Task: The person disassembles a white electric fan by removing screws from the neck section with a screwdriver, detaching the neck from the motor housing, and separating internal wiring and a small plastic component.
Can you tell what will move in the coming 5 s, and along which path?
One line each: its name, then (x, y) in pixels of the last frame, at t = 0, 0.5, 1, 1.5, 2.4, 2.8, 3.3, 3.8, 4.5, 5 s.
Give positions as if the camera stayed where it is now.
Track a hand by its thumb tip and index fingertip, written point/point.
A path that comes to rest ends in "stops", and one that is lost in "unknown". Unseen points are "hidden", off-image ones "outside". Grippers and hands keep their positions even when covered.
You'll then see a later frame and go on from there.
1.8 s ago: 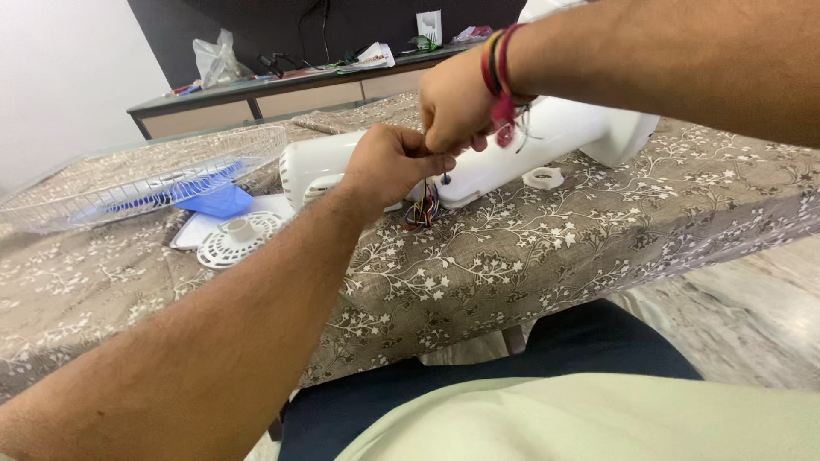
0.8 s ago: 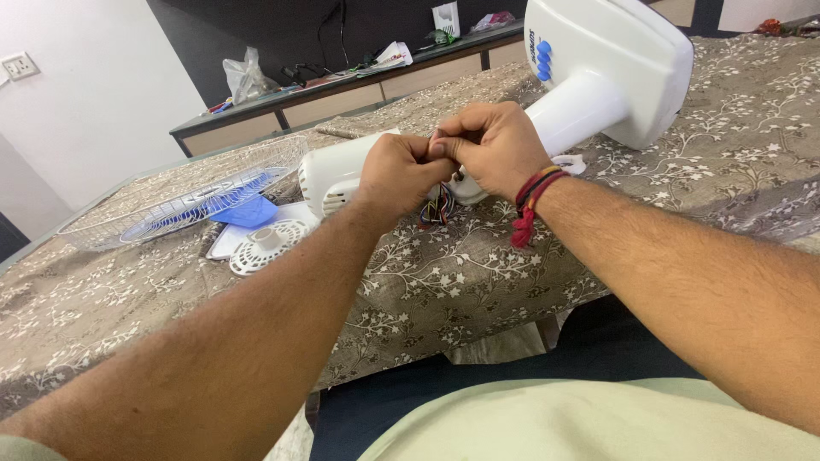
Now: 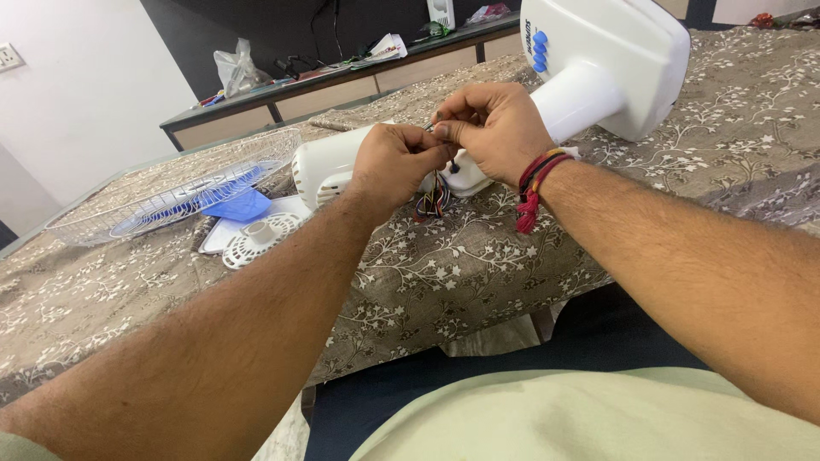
white table fan body: (470, 174) (473, 172) (475, 171) (481, 168) (474, 176) (476, 170) (480, 166) (481, 166) (475, 152) (453, 99)
small blue screwdriver: (432, 129) (429, 128) (440, 136) (451, 144) hidden hidden (431, 133) (428, 120) (424, 102) (386, 97)
left hand: (454, 151)/(448, 163) (453, 154)/(444, 163) (455, 159)/(446, 158) (460, 159)/(449, 163) (452, 153)/(442, 156) (452, 164)/(440, 162) (453, 160)/(448, 158) (456, 157)/(442, 162) (433, 113)/(435, 136) (392, 98)/(398, 125)
right hand: (439, 129)/(438, 122) (438, 133)/(441, 127) (433, 134)/(435, 130) (439, 140)/(437, 137) (430, 130)/(437, 124) (440, 134)/(432, 129) (442, 131)/(442, 133) (437, 134)/(451, 136) (519, 171)/(482, 129) (494, 114)/(459, 85)

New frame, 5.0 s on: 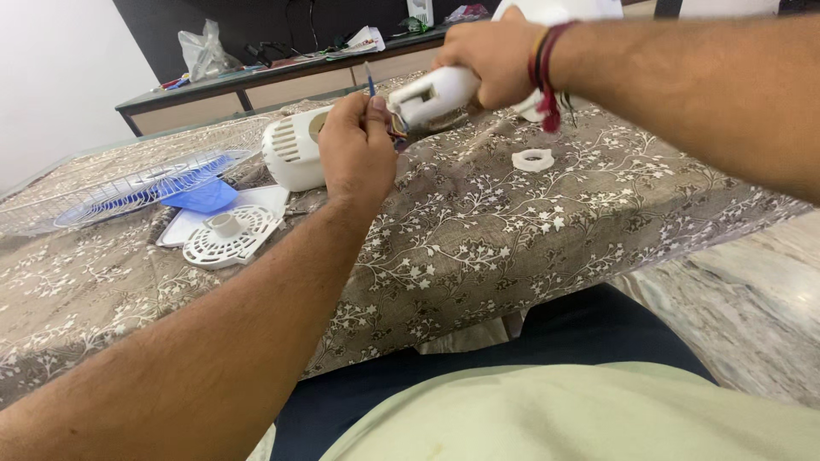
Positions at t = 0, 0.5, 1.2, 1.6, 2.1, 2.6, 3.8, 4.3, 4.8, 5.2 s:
white table fan body: (438, 95) (436, 77) (448, 59) (451, 67) (451, 66) (439, 65) (449, 71) (453, 51) (460, 53) (461, 53)
small blue screwdriver: (372, 87) (344, 101) (355, 84) (364, 45) hidden hidden hidden (434, 104) (440, 83) (441, 90)
left hand: (378, 88)/(383, 117) (352, 94)/(362, 130) (405, 120)/(380, 111) (389, 96)/(367, 73) (400, 113)/(374, 100) (396, 102)/(369, 106) (400, 77)/(390, 101) (431, 106)/(425, 109) (415, 81)/(394, 27) (422, 83)/(414, 73)
right hand: (478, 111)/(444, 81) (469, 95)/(451, 62) (479, 84)/(464, 49) (497, 72)/(484, 35) (470, 98)/(447, 39) (430, 83)/(454, 44) (459, 96)/(440, 43) (442, 108)/(435, 108) (450, 95)/(449, 112) (447, 102)/(443, 112)

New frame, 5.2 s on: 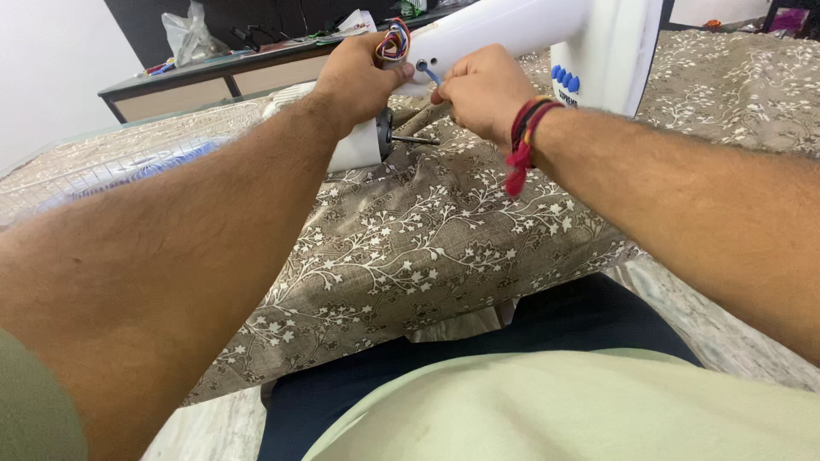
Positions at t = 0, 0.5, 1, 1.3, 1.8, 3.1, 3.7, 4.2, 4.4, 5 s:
white table fan body: (454, 38) (451, 38) (440, 39) (432, 39) (422, 42) (453, 44) (446, 39) (469, 100) (473, 110) (471, 111)
small blue screwdriver: (433, 77) (440, 73) (433, 70) (425, 68) (421, 67) (550, 36) (528, 12) (538, 90) (541, 122) (458, 70)
left hand: (414, 70)/(405, 59) (423, 79)/(407, 58) (420, 78)/(410, 63) (415, 75)/(407, 61) (414, 76)/(402, 48) (428, 78)/(410, 53) (424, 83)/(404, 39) (441, 138)/(431, 101) (447, 152)/(431, 107) (456, 157)/(435, 113)
right hand: (440, 89)/(436, 100) (455, 83)/(447, 84) (439, 69)/(433, 77) (436, 70)/(428, 79) (428, 61)/(420, 74) (550, 16)/(539, 19) (526, 17)/(518, 25) (557, 103)/(551, 119) (551, 127)/(546, 140) (444, 72)/(453, 69)

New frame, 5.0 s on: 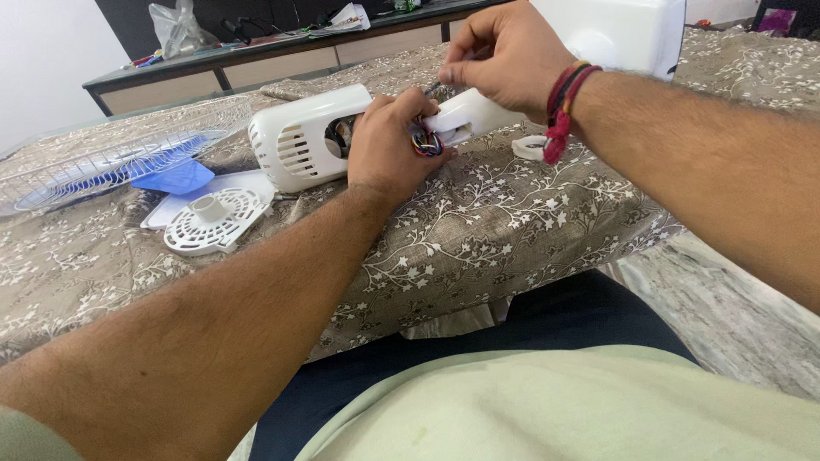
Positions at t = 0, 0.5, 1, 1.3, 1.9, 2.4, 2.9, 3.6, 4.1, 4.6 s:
white table fan body: (468, 113) (472, 114) (462, 121) (470, 113) (474, 116) (474, 118) (474, 112) (466, 106) (460, 85) (462, 92)
small blue screwdriver: (455, 70) (434, 67) (436, 68) (434, 55) (446, 73) (437, 76) (450, 52) (498, 125) stops
left hand: (452, 158)/(431, 114) (449, 159)/(425, 112) (447, 163)/(425, 116) (450, 159)/(425, 115) (451, 159)/(426, 112) (451, 162)/(425, 115) (451, 159)/(428, 111) (446, 152)/(430, 108) (437, 129)/(423, 107) (434, 147)/(426, 95)
right hand: (441, 73)/(450, 70) (433, 85)/(434, 48) (428, 73)/(439, 73) (434, 57)/(437, 57) (433, 51)/(443, 72) (426, 60)/(445, 81) (437, 19)/(441, 46) (489, 102)/(490, 127) (490, 107)/(481, 121) (501, 89)/(481, 95)

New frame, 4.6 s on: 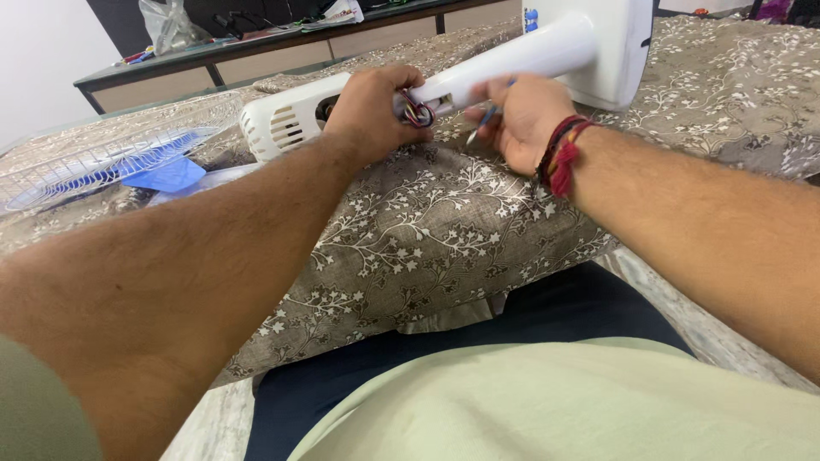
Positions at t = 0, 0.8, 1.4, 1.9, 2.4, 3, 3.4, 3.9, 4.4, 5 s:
white table fan body: (455, 83) (421, 39) (423, 36) (424, 37) (425, 39) (427, 38) (425, 35) (429, 46) (440, 67) (441, 73)
small blue screwdriver: (488, 115) (487, 77) (453, 83) (429, 85) (426, 77) (415, 85) (414, 81) (409, 87) (429, 110) (447, 119)
left hand: (428, 139)/(419, 87) (395, 58)/(384, 57) (396, 50)/(388, 51) (397, 52)/(387, 52) (398, 53)/(388, 56) (399, 54)/(389, 53) (397, 59)/(386, 46) (399, 72)/(394, 42) (409, 47)/(408, 59) (403, 46)/(397, 57)
right hand: (493, 79)/(473, 86) (473, 46)/(457, 52) (439, 60)/(432, 67) (436, 86)/(441, 82) (435, 80)/(438, 78) (426, 94)/(424, 95) (423, 89)/(418, 88) (412, 91)/(406, 88) (432, 118)/(422, 111) (455, 132)/(441, 127)

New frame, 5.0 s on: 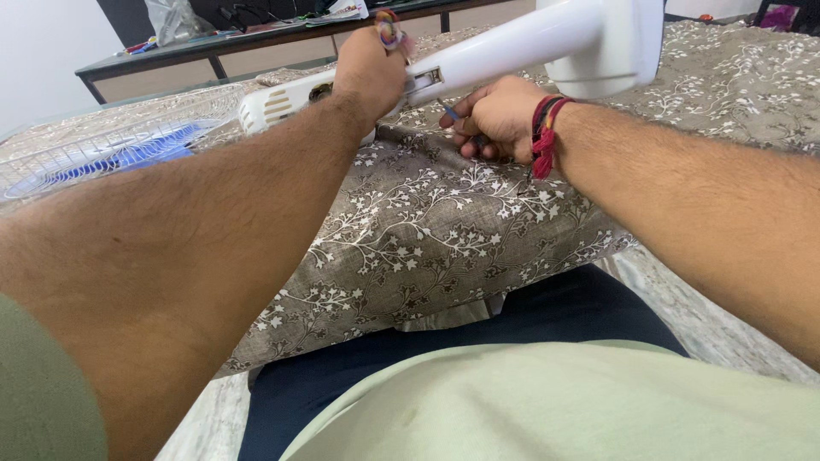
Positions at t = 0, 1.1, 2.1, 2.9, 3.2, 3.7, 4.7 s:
white table fan body: (448, 69) (457, 82) (455, 86) (448, 89) (445, 93) stops
small blue screwdriver: (454, 117) (472, 114) hidden (520, 63) (438, 54) (422, 60) (418, 83)
left hand: (411, 41)/(405, 52) (433, 138)/(454, 125) (410, 152)/(393, 152) (421, 141)/(410, 77) (422, 130)/(410, 73) (413, 139)/(408, 82) (412, 143)/(403, 86)
right hand: (461, 130)/(447, 124) (481, 126)/(473, 137) (468, 154)/(467, 144) (486, 80)/(497, 76) (428, 58)/(429, 53) (413, 59)/(417, 54) (416, 66)/(412, 69)

